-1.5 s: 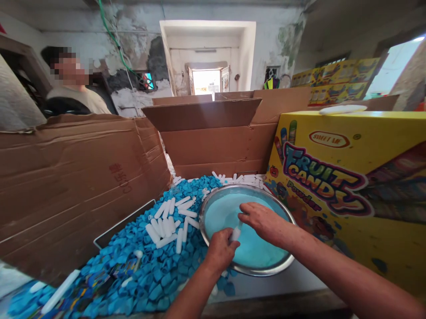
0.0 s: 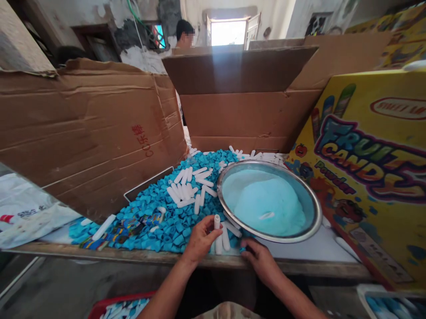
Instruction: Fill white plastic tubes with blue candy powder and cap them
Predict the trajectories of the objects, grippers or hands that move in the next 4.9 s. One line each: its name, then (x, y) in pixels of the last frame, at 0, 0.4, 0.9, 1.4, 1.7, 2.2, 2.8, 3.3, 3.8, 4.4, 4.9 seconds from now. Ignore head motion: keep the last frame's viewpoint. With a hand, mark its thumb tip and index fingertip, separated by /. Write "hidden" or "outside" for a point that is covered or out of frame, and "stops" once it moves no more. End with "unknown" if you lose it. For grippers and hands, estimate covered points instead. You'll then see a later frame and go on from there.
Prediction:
white plastic tube: (217, 224) (225, 244) (228, 259) (232, 263) (232, 260) (223, 253) (206, 255) (185, 248) (181, 250) (174, 250) (175, 251)
blue plastic cap: (242, 251) (241, 254) (239, 257) (240, 262) (238, 259) (230, 252) (213, 251) (191, 240) (185, 242) (178, 242) (180, 242)
left hand: (221, 230)/(221, 221) (226, 252)/(229, 245) (231, 271)/(234, 269) (232, 270)/(233, 264) (228, 268)/(231, 260) (219, 258)/(223, 252) (204, 261)/(208, 255) (195, 247)/(195, 249) (191, 248)/(190, 251) (185, 247)/(185, 249) (186, 248)/(188, 249)
right hand: (242, 253)/(239, 251) (243, 252)/(245, 255) (237, 257)/(241, 259) (241, 266)/(244, 270) (241, 264)/(241, 264) (229, 256)/(236, 260) (211, 255)/(213, 257) (262, 250)/(249, 243) (219, 235)/(212, 236) (212, 230)/(205, 231) (206, 235)/(201, 230)

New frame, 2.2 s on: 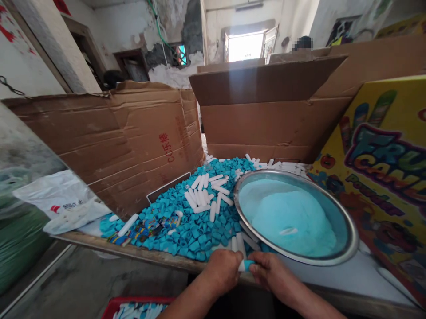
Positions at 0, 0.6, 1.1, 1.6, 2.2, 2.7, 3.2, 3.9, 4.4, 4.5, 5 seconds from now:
white plastic tube: (241, 266) (223, 265) (202, 254) (198, 256) (192, 255) (193, 256) (205, 253) (190, 255) (199, 257) (200, 257) (189, 258)
blue plastic cap: (249, 265) (230, 262) (208, 247) (202, 247) (196, 246) (197, 247) (208, 245) (193, 245) (203, 248) (205, 249) (193, 249)
left hand: (236, 271)/(240, 264) (220, 271)/(224, 265) (212, 254)/(211, 256) (208, 254)/(207, 258) (203, 253)/(202, 255) (204, 254)/(205, 255) (216, 254)/(219, 250) (200, 254)/(201, 251) (209, 255)/(211, 252) (210, 256)/(211, 254) (197, 256)/(200, 252)
right hand: (248, 269)/(256, 276) (229, 266)/(231, 268) (285, 270)/(269, 259) (237, 245)/(229, 245) (228, 239)/(221, 239) (223, 244)/(218, 238) (225, 255)/(216, 251) (216, 245)/(210, 244) (220, 245)/(218, 243) (221, 247)/(221, 246) (212, 256)/(208, 253)

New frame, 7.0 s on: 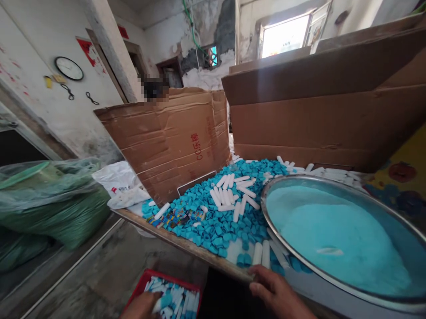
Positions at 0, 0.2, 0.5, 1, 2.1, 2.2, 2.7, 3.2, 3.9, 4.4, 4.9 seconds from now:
small translucent plastic scoop: (329, 252) (329, 252) (329, 252) (329, 252) (336, 251) (329, 250) hidden hidden (305, 236) (311, 234) (318, 232)
white plastic tube: (226, 208) (226, 208) (228, 207) (238, 237) (262, 253) (264, 259) (250, 259) (245, 251) hidden hidden (274, 237)
right hand: (249, 288)/(245, 275) (257, 287)/(252, 280) (259, 291)/(255, 291) (252, 248)/(248, 237) (350, 252)/(338, 255) (350, 252)/(338, 251) (338, 252)/(329, 253) (343, 244)/(337, 252) (319, 245)/(310, 238) (317, 254)/(307, 251) (337, 244)/(320, 234)

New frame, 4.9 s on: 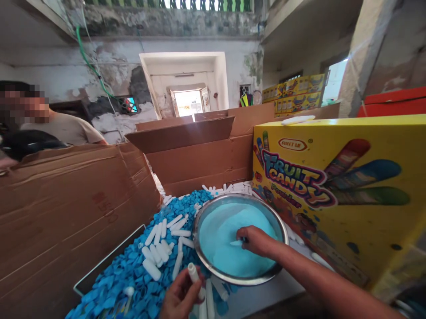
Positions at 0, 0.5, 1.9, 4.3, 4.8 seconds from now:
small translucent plastic scoop: (236, 243) (245, 244) (238, 232) hidden hidden
white plastic tube: (196, 279) (222, 245) (232, 248) hidden hidden
left hand: (200, 280)/(199, 269) (227, 248)/(228, 245) (232, 256)/(236, 252) unknown
right hand: (246, 246)/(237, 243) (256, 245)/(248, 246) (245, 228)/(242, 236) unknown

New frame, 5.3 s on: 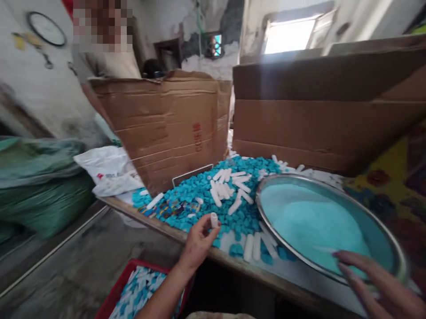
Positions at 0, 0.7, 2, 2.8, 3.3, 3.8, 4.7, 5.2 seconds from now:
white plastic tube: (214, 222) (221, 238) (217, 241) (246, 261) (252, 268) (238, 274) (231, 267) (233, 270)
blue plastic cap: hidden hidden hidden (257, 260) (260, 268) (246, 271) (243, 264) (245, 268)
left hand: (221, 225)/(220, 217) (229, 243)/(224, 235) (225, 246)/(223, 239) (248, 268)/(251, 270) (246, 273)/(250, 268) (234, 276)/(241, 271) (232, 271)/(232, 269) (229, 274)/(234, 271)
right hand: (331, 281)/(323, 263) (251, 253)/(243, 250) (240, 234)/(237, 235) (255, 259)/(257, 264) (260, 269)/(263, 273) (248, 271)/(247, 275) (248, 257)/(251, 261) (249, 262)/(252, 268)

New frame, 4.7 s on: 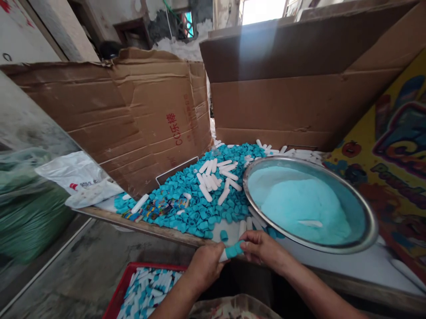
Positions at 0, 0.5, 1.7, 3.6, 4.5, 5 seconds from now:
white plastic tube: (223, 256) (225, 258) (197, 252) hidden hidden hidden
blue plastic cap: (234, 252) (235, 255) (205, 242) hidden hidden hidden
white plastic tube: hidden hidden hidden hidden (238, 239) (245, 226)
left hand: (224, 260)/(224, 257) (222, 263)/(226, 259) (205, 252)/(206, 253) unknown
right hand: (237, 245)/(240, 248) (238, 250)/(241, 254) (227, 234)/(226, 235) (247, 256)/(242, 260) (249, 250)/(242, 241) (295, 227)/(290, 227)

